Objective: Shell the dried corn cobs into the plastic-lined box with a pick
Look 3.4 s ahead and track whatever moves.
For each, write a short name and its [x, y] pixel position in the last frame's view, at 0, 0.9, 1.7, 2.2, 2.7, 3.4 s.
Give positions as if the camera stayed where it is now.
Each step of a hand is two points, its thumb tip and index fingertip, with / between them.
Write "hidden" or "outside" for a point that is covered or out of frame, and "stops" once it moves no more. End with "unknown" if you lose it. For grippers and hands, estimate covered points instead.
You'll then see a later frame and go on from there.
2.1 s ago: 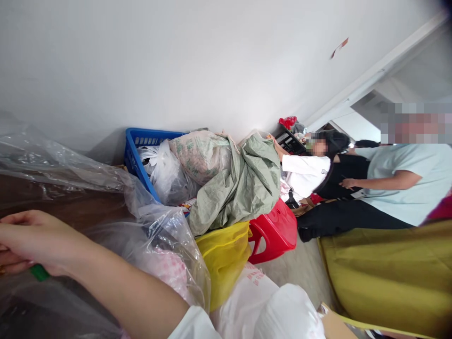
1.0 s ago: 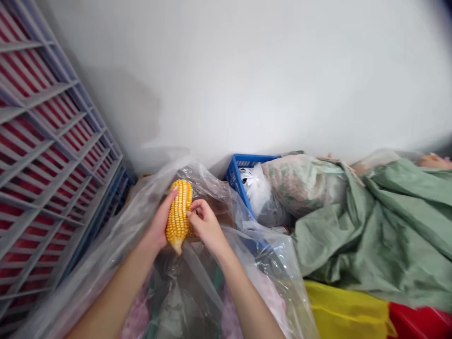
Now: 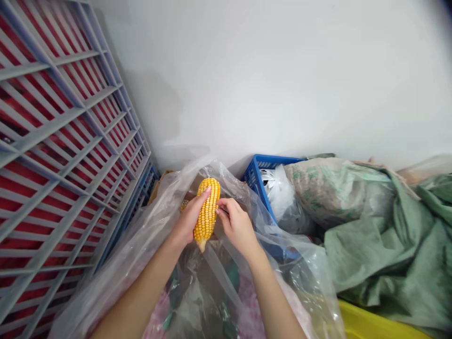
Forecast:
dried yellow corn cob: [207, 212] [192, 199] [193, 201] [206, 208] [211, 210] [215, 216]
green-handled metal pick: [240, 215] [258, 220] [233, 209] [237, 192] [252, 196] [278, 205]
left hand: [211, 191]/[217, 193] [190, 181]/[196, 180] [186, 180]/[201, 183] [199, 183]/[215, 188] [204, 185]/[218, 190] [214, 194]/[221, 197]
right hand: [219, 210]/[215, 205] [261, 191]/[257, 192] [220, 203]/[219, 208] [236, 198]/[228, 192] unknown

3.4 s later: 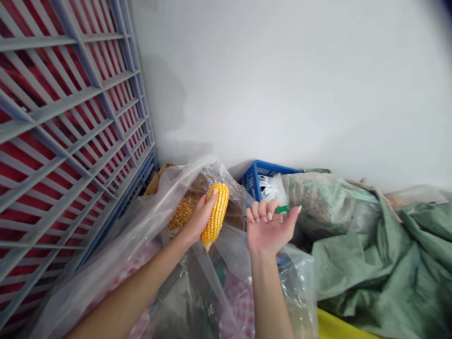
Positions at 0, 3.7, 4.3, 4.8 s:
dried yellow corn cob: [215, 214] hidden [201, 193] [201, 196]
right hand: [293, 205]/[270, 218] [224, 205]/[219, 220] [215, 210]/[213, 216] [217, 207]/[210, 214]

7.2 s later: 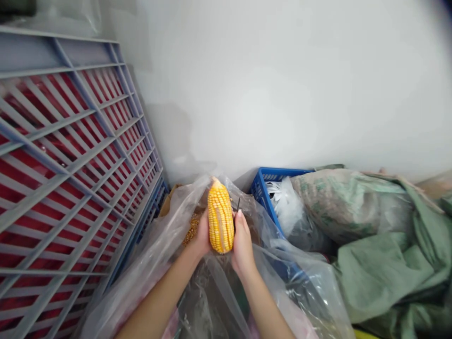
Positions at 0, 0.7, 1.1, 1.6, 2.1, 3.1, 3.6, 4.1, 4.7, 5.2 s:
dried yellow corn cob: [220, 218] [236, 239] [248, 234] [243, 236] [241, 238] [236, 241] [231, 242] [246, 220] [252, 233] [254, 232]
green-handled metal pick: [238, 206] [260, 214] [274, 218] [273, 216] [267, 217] [261, 220] [259, 221] [270, 214] hidden hidden
left hand: [214, 205]/[226, 207] [231, 217]/[239, 223] [236, 225]/[238, 238] [230, 219]/[234, 240] [238, 222]/[236, 240] [236, 218]/[238, 235] [216, 195]/[226, 202] [232, 228]/[230, 225] [246, 246]/[247, 239] [243, 240]/[242, 245]
right hand: [238, 211]/[229, 213] [260, 210]/[249, 213] [281, 209]/[269, 213] [259, 206]/[263, 215] [253, 208]/[257, 214] [247, 212]/[254, 221] [248, 211]/[253, 219] [254, 211]/[261, 220] [272, 206]/[272, 211] [270, 204]/[269, 207]

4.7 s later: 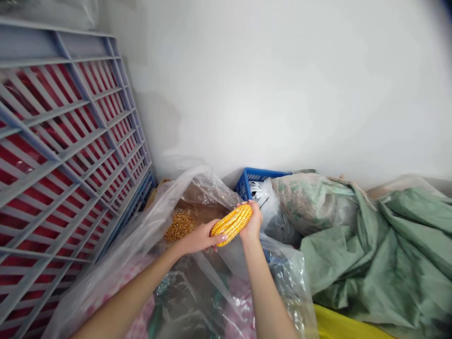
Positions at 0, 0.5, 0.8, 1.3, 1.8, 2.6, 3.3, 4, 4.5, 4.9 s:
dried yellow corn cob: [232, 224] [233, 224] [231, 225] [227, 225] [225, 227] [223, 228] [216, 231] [216, 230] [220, 228] [223, 226]
left hand: [225, 234]/[228, 230] [224, 230]/[223, 235] [221, 229]/[219, 230] [223, 225]/[220, 231] [218, 220]/[217, 233] [219, 219]/[218, 231] [215, 209]/[216, 228] [220, 215]/[220, 222] [220, 219]/[226, 221] [223, 228]/[225, 222]
right hand: [250, 202]/[251, 206] [249, 200]/[248, 203] [247, 201]/[247, 203] [241, 201]/[241, 203] [239, 202]/[240, 205] [234, 203]/[237, 207] [225, 206]/[232, 212] [226, 203]/[231, 210] [236, 201]/[237, 206] [239, 201]/[240, 205]

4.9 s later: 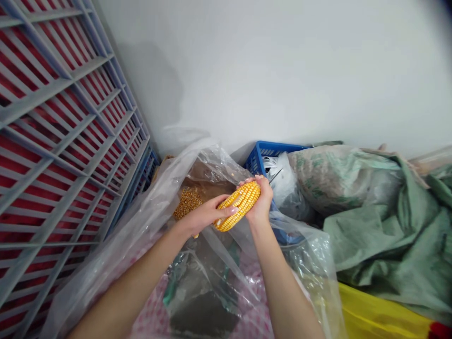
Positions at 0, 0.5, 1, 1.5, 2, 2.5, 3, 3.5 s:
left hand: [239, 210]/[239, 201] [232, 199]/[232, 209] [235, 201]/[233, 210] [234, 198]/[232, 207] [224, 192]/[228, 208] [237, 202]/[240, 200] [234, 194]/[235, 202] [234, 196]/[234, 195]
right hand: [257, 177]/[258, 182] [256, 177]/[257, 180] [253, 177]/[254, 181] [249, 178]/[253, 185] [249, 180]/[255, 189] [252, 178]/[252, 182] stops

